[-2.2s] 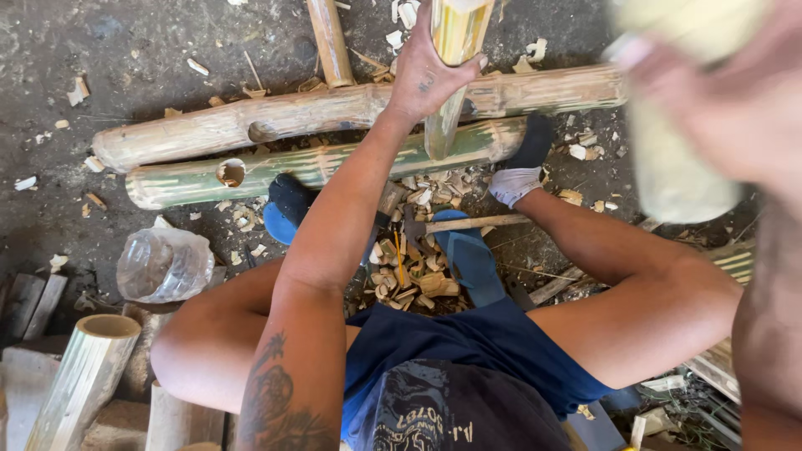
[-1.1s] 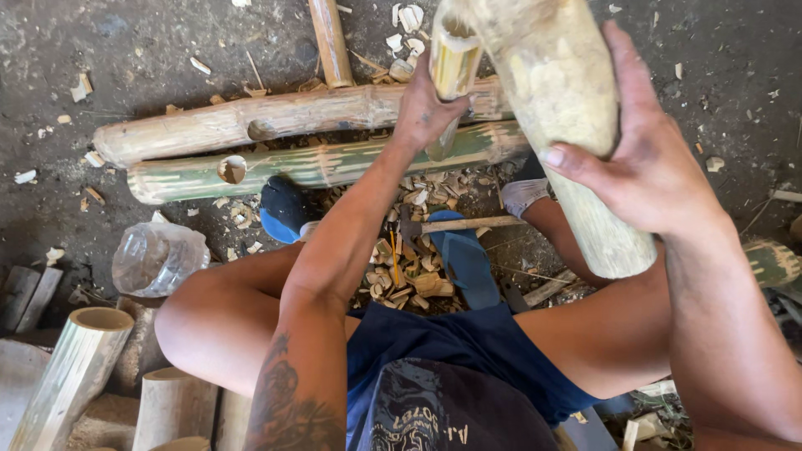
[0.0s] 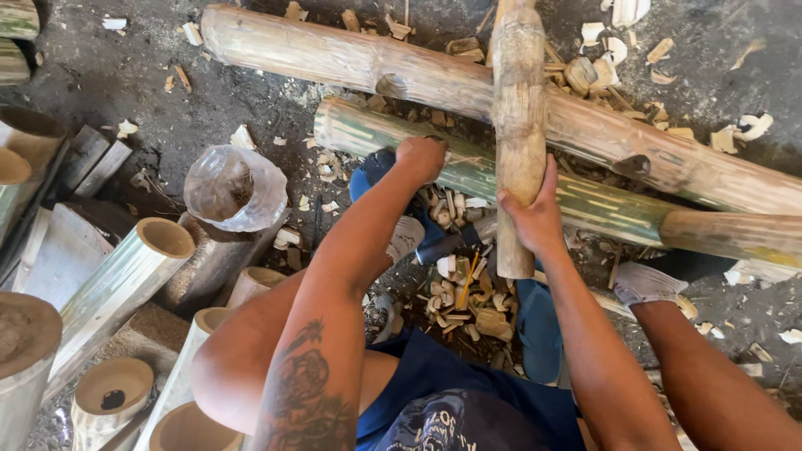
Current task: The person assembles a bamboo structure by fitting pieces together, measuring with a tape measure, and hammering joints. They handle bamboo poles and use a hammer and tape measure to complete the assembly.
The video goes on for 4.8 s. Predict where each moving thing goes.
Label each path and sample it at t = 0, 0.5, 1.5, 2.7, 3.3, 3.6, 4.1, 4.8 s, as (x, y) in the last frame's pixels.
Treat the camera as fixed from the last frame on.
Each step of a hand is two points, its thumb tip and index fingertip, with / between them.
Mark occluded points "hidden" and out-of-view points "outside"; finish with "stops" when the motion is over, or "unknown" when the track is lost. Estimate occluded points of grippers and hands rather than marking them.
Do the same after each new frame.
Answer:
thick wooden club mallet: (520, 135) (515, 132) (518, 135) (565, 122) (558, 179) (557, 185) (793, 240) outside
short tan bamboo tube: (513, 3) (513, 3) (513, 3) (508, 9) (447, 98) (421, 98) (434, 104) (438, 110)
left hand: (432, 166)/(439, 152) (431, 173)/(440, 161) (456, 79)/(458, 32) (509, 142)/(464, 93) (485, 90)/(431, 0) (453, 110)/(408, 22) (461, 130)/(430, 41) (468, 132)/(421, 46)
right hand: (500, 196)/(554, 155) (489, 197)/(545, 158) (497, 196)/(547, 161) (537, 173)/(584, 147) (534, 222)/(579, 193) (534, 222)/(572, 198) (703, 237)/outside (618, 318)/(801, 182)

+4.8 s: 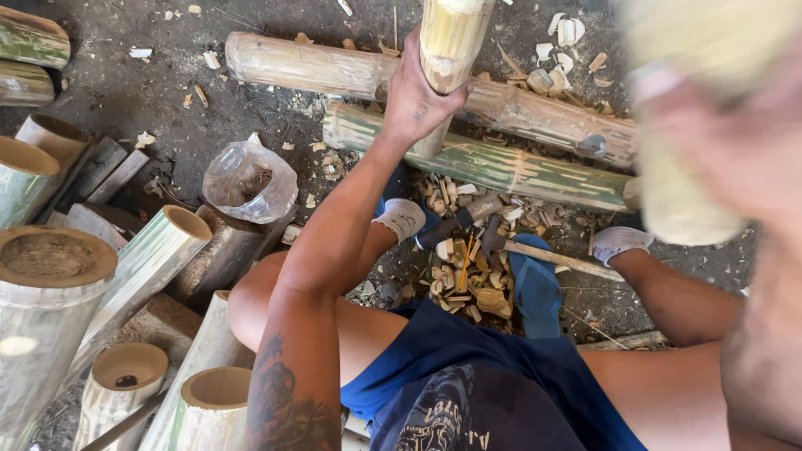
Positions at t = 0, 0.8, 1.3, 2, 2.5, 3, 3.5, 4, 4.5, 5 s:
thick wooden club mallet: (702, 75) (577, 91) (544, 93) (486, 222) (517, 230) stops
short tan bamboo tube: (445, 65) (443, 78) stops
long pale bamboo pole with holes: (495, 106) (495, 106) (495, 106) (495, 106) (495, 106) (511, 111) outside (704, 15) (727, 27) (760, 34)
left hand: (466, 90)/(429, 23) (464, 100)/(431, 48) (464, 104)/(431, 50) (288, 94)/(285, 91) (500, 121)/(472, 116) (456, 87)/(426, 119) outside/(494, 9) (610, 17)/outside (612, 35)/(597, 0) (644, 35)/outside
right hand: (597, 137)/outside (570, 147)/(644, 12) (538, 160)/(601, 25) (540, 267)/(537, 216) (555, 139)/(540, 152) (542, 111)/(531, 129) (715, 26)/(672, 43) outside outside outside

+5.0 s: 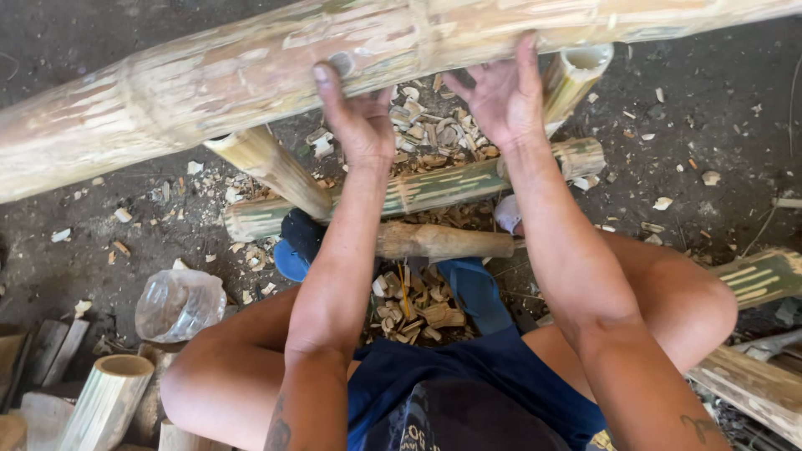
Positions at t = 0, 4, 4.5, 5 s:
thick wooden club mallet: (439, 241) (792, 20) outside (604, 41)
long pale bamboo pole with holes: (414, 44) outside stops
left hand: (332, 79)/(324, 59) (395, 57)/outside (396, 49)/outside (390, 46)/outside
right hand: (542, 47)/(507, 14) (552, 35)/outside (511, 47)/outside (578, 73)/(663, 16)

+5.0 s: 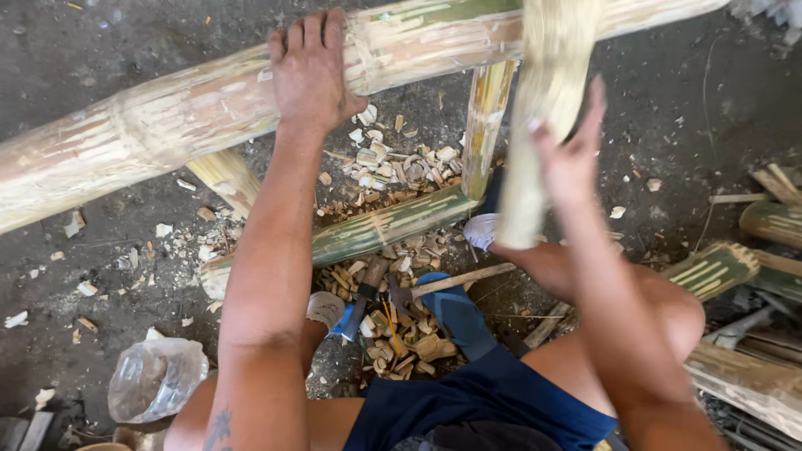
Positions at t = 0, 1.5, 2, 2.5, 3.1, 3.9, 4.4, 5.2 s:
thick wooden club mallet: (546, 94) (584, 20) (527, 88) (511, 90) (496, 91) (274, 150) (565, 44) (593, 92)
long pale bamboo pole with holes: (370, 54) (371, 56) (380, 61) (387, 59) (383, 67) (360, 63) (383, 59) (372, 63)
left hand: (359, 105)/(330, 9) (334, 113)/(291, 24) (343, 127)/(298, 33) (325, 121)/(299, 35) (339, 126)/(294, 54) (136, 121)/(106, 102) (355, 101)/(311, 19) (358, 114)/(305, 39)
right hand: (528, 122)/(591, 73) (432, 86)/outside (385, 79)/outside unknown

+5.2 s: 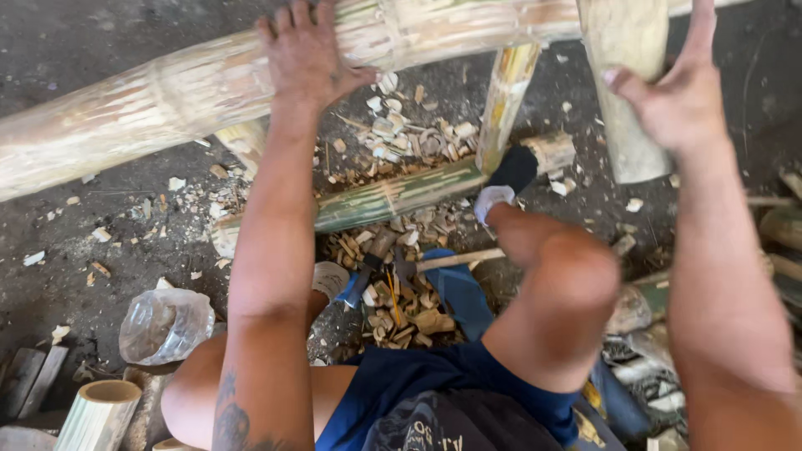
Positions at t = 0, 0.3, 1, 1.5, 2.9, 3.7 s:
thick wooden club mallet: (627, 69) (669, 164) (603, 224) stops
green-striped bamboo pole with holes: (391, 197) (391, 197) (391, 197) (377, 182) (383, 230) (383, 230)
long pale bamboo pole with holes: (395, 30) (400, 54) (411, 103) (405, 134) (347, 98) (347, 98)
black and yellow tape measure: hidden hidden hidden hidden (260, 348) (240, 214)
left hand: (376, 81)/outside (389, 75)/(335, 14) (391, 133)/(354, 102) (287, 197)/(300, 166) (241, 220)/(229, 220) (268, 220)/(273, 210)
right hand: (615, 91)/(691, 18) (589, 233)/(641, 222) (478, 118)/(469, 119) (510, 141)/(476, 102) (306, 228)/(305, 226) (261, 208)/(259, 206)

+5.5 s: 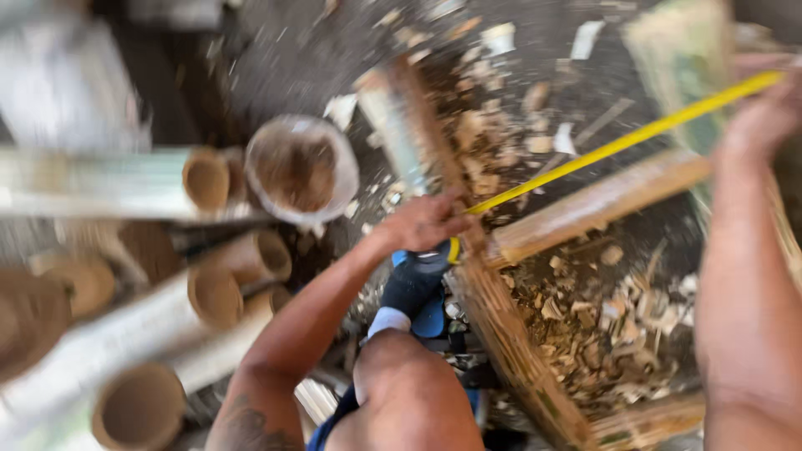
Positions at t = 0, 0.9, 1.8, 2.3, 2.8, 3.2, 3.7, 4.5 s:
black and yellow tape measure: (432, 254) outside outside outside outside (412, 350) (413, 372) (413, 372)
wooden-handled claw hammer: (486, 409) (486, 409) (486, 409) (486, 409) (486, 409) (479, 360) (494, 364) (430, 267)
left hand: (468, 217)/(464, 193) outside outside outside outside (413, 339)/(419, 319) (469, 294)/(483, 273) (321, 148)/(326, 134)
right hand: (767, 37)/(770, 21) outside outside outside outside (467, 378)/(483, 368) (479, 372)/(484, 357) (413, 287)/(423, 288)

